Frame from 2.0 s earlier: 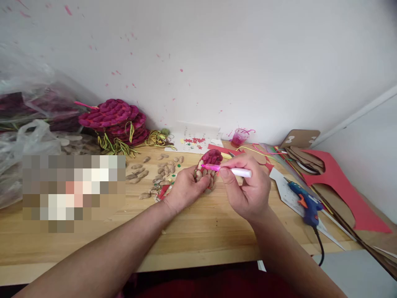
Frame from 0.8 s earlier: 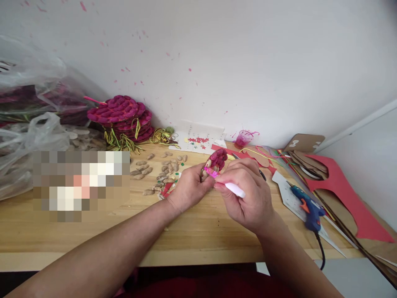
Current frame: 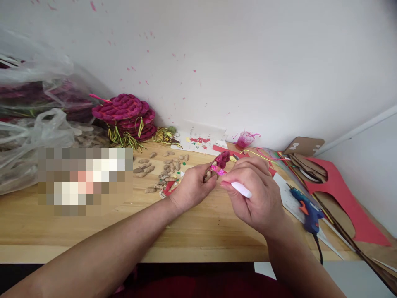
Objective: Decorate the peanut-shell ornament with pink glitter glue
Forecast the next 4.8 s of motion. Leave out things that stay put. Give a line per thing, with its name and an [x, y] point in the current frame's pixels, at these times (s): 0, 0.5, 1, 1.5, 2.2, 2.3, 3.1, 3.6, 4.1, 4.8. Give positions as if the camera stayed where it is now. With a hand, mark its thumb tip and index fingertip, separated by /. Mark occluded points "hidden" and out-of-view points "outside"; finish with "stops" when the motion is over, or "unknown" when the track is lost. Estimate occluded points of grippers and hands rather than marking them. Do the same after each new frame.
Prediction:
magenta peanut-shell ornament: [218, 165] [218, 165] [218, 164] [216, 165] [218, 165] [219, 166] [219, 170] [220, 175] stops
pink and white glitter glue pen: [230, 180] [232, 176] [241, 170] [240, 164] [246, 163] [244, 165] [247, 162] [239, 167] [241, 166] [236, 166]
left hand: [216, 178]/[210, 182] [217, 177]/[212, 181] [216, 177]/[216, 180] [217, 177]/[217, 178] [219, 178]/[221, 178] [219, 180]/[221, 180] [222, 181]/[222, 179] [229, 177]/[225, 183] [226, 178]/[222, 183] [225, 177]/[220, 185]
right hand: [224, 183]/[225, 186] [227, 178]/[226, 177] [234, 172]/[236, 170] [239, 164]/[240, 162] [245, 158]/[247, 159] [244, 160]/[246, 161] [246, 158]/[249, 158] [236, 162]/[239, 162] [239, 160]/[241, 161] [239, 160]/[239, 163]

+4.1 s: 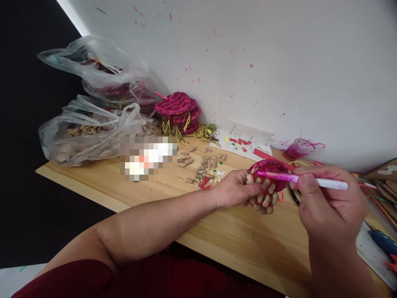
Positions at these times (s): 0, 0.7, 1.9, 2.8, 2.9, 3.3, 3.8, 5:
pink and white glitter glue pen: [301, 180] [294, 179] [299, 176] [293, 178] [290, 178] [293, 176] [288, 179] [297, 183]
left hand: [275, 189]/[268, 193] [273, 188]/[264, 195] [281, 190]/[258, 189] stops
right hand: [299, 173]/[302, 174] [299, 172]/[297, 175] [300, 172]/[300, 174] [293, 174]/[294, 177] [290, 174]/[292, 177] [290, 174]/[293, 178] [286, 177]/[288, 180] [294, 180]/[294, 182]

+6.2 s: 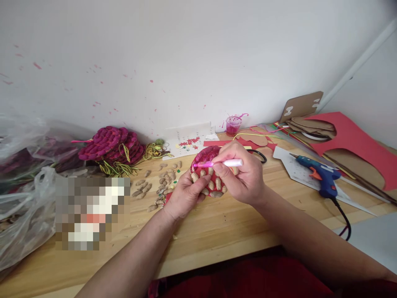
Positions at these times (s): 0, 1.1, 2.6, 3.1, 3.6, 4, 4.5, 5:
magenta peanut-shell ornament: [209, 170] [207, 165] [200, 162] [201, 161] [202, 163] [204, 163] stops
left hand: [213, 174]/[205, 181] [210, 175]/[209, 176] [201, 172]/[204, 159] [202, 172]/[204, 164] [203, 172]/[205, 167] [206, 173]/[206, 168] [207, 173]/[207, 170] [209, 173]/[208, 168]
right hand: [214, 164]/[215, 165] [218, 163]/[218, 163] [218, 166]/[219, 167] [219, 162]/[219, 162] [219, 162]/[219, 162] [220, 159]/[222, 159] [217, 162]/[218, 161] [216, 162]/[217, 163]

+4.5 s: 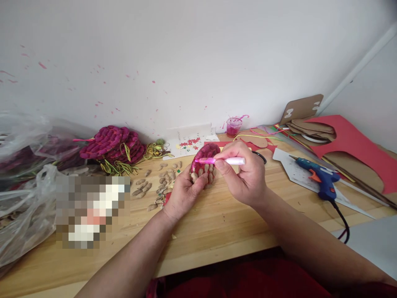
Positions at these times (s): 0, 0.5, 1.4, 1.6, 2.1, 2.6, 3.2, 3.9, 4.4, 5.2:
magenta peanut-shell ornament: [205, 165] [206, 166] [198, 162] [199, 162] [199, 163] [200, 164] [196, 165] [200, 167] [201, 169] [202, 170]
pink and white glitter glue pen: [220, 161] [219, 162] [219, 167] [218, 165] [217, 167] [219, 163] [206, 178] [209, 173] [213, 169] [212, 166]
left hand: [207, 174]/[207, 170] [209, 174]/[208, 168] [200, 171]/[201, 161] [200, 172]/[202, 163] [201, 171]/[203, 162] [202, 173]/[204, 166] [202, 173]/[202, 170] [204, 173]/[199, 177] [206, 172]/[201, 175] [207, 172]/[203, 175]
right hand: [217, 162]/[218, 162] [216, 163]/[217, 163] [214, 169]/[215, 168] [214, 168]/[213, 167] [212, 169]/[213, 169] [215, 164]/[214, 165] [202, 182]/[203, 182] [204, 176]/[206, 176] [207, 173]/[208, 171] [209, 167]/[209, 168]

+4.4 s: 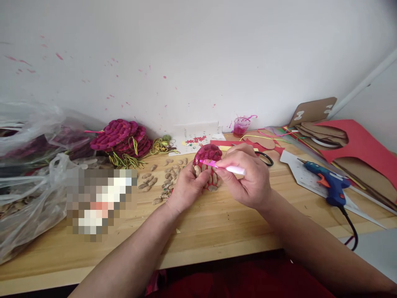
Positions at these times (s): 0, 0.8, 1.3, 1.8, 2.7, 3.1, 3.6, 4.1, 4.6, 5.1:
pink and white glitter glue pen: [222, 166] [220, 163] [219, 165] [221, 165] [217, 169] [215, 170] [211, 171] [214, 170] [214, 168] [214, 166]
left hand: [212, 169]/[207, 173] [214, 170]/[209, 172] [215, 170]/[211, 170] [214, 170]/[208, 173] [217, 169]/[207, 175] [219, 171]/[209, 178] [219, 174]/[206, 177] [218, 170]/[206, 174] stops
right hand: [215, 170]/[217, 169] [218, 164]/[218, 165] [218, 164]/[218, 164] [217, 166]/[217, 166] [211, 172]/[214, 172] [212, 172]/[214, 173] [208, 172]/[209, 177] [212, 172]/[212, 174] [211, 170]/[213, 171] [211, 168]/[213, 170]

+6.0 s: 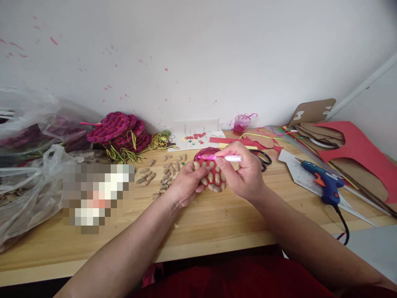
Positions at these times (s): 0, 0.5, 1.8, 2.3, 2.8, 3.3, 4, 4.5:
magenta peanut-shell ornament: [210, 170] [211, 170] [209, 170] [209, 169] [214, 169] [214, 168] [215, 164] [213, 159]
pink and white glitter glue pen: [220, 158] [219, 157] [215, 163] [209, 170] [254, 114] [246, 116] [254, 107] [245, 126]
left hand: [220, 167]/[209, 173] [220, 166]/[209, 173] [219, 167]/[208, 174] [220, 172]/[205, 175] [219, 168]/[211, 174] [218, 167]/[211, 173] [216, 165]/[210, 171] [209, 155]/[209, 167]
right hand: [217, 159]/[217, 159] [218, 156]/[220, 157] [211, 165]/[212, 168] [209, 171]/[209, 175] [249, 111]/[251, 113] [240, 116]/[245, 117] [253, 101]/[256, 104] [258, 109]/[256, 129]

